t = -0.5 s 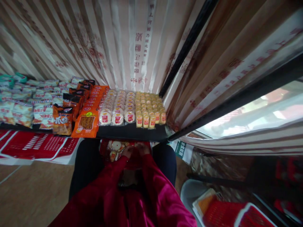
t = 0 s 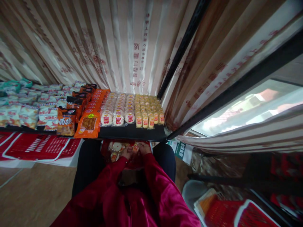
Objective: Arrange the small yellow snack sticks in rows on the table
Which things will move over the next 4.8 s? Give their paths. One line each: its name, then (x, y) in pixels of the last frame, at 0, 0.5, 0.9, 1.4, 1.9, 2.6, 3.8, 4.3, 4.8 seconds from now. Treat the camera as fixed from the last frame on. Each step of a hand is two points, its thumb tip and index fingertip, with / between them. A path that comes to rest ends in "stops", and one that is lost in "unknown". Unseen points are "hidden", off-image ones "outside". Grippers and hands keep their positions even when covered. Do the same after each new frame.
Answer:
small yellow snack stick with red label: (135, 149) (135, 148) (135, 148) (136, 146) (141, 142) (151, 132) (155, 123) stops
left hand: (134, 152)/(132, 149) (134, 152)/(131, 149) (134, 150)/(131, 146) (137, 148)/(134, 143) (142, 144)/(140, 140) (153, 135)/(152, 131) (157, 129)/(158, 127) stops
right hand: (137, 143)/(136, 144) (140, 145)/(139, 145) (140, 148)/(141, 148) (140, 151)/(141, 149) (143, 149)/(146, 143) (153, 139)/(157, 133) (157, 128)/(162, 123) (157, 129)/(160, 123) (157, 130)/(157, 124)

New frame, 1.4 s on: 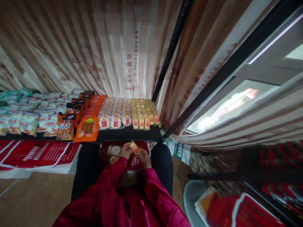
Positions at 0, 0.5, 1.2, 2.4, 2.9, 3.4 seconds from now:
small yellow snack stick with red label: (134, 148) (139, 143) (148, 134) (152, 124) stops
left hand: (134, 149)/(132, 144) (139, 144)/(137, 141) (149, 136)/(148, 131) (153, 129)/(154, 127) stops
right hand: (138, 152)/(139, 150) (140, 149)/(143, 144) (150, 139)/(153, 133) (153, 128)/(157, 124) (153, 130)/(155, 124) (153, 130)/(153, 125)

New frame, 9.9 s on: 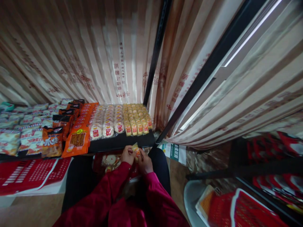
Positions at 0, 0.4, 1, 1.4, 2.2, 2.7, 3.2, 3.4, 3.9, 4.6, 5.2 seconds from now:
small yellow snack stick with red label: (136, 151) (143, 140) (149, 130) (152, 127) (152, 126) (153, 125) (152, 124) stops
left hand: (136, 151)/(133, 149) (141, 141)/(140, 137) (148, 132)/(147, 130) (155, 134)/(154, 132) (152, 128)/(153, 125) (153, 128)/(153, 124) (152, 127)/(154, 121) (150, 127)/(154, 122) (148, 126)/(151, 124) (148, 127)/(149, 120) (148, 127)/(149, 121)
right hand: (139, 155)/(137, 148) (143, 149)/(147, 139) (145, 145)/(150, 134) unknown

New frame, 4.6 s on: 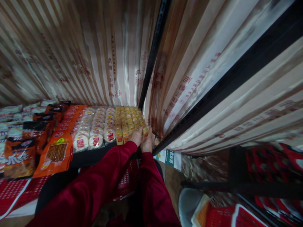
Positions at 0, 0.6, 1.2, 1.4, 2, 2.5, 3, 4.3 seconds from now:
left hand: (142, 136)/(143, 127) (141, 135)/(143, 128) (141, 141)/(145, 138) (137, 146)/(142, 142) (128, 147)/(131, 138) (125, 115)/(124, 109) (127, 114)/(126, 111) (127, 111)/(126, 108)
right hand: (145, 137)/(151, 128) (144, 136)/(148, 129) (143, 142)/(148, 133) (142, 145)/(146, 135) (141, 143)/(142, 133) (128, 113)/(129, 108) (128, 113)/(129, 109) (129, 110)/(130, 106)

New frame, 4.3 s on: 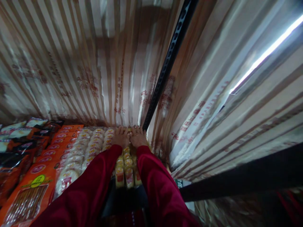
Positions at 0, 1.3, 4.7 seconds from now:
left hand: (129, 135)/(128, 130) (139, 158)/(138, 147) unknown
right hand: (131, 134)/(133, 127) (144, 148)/(146, 142) unknown

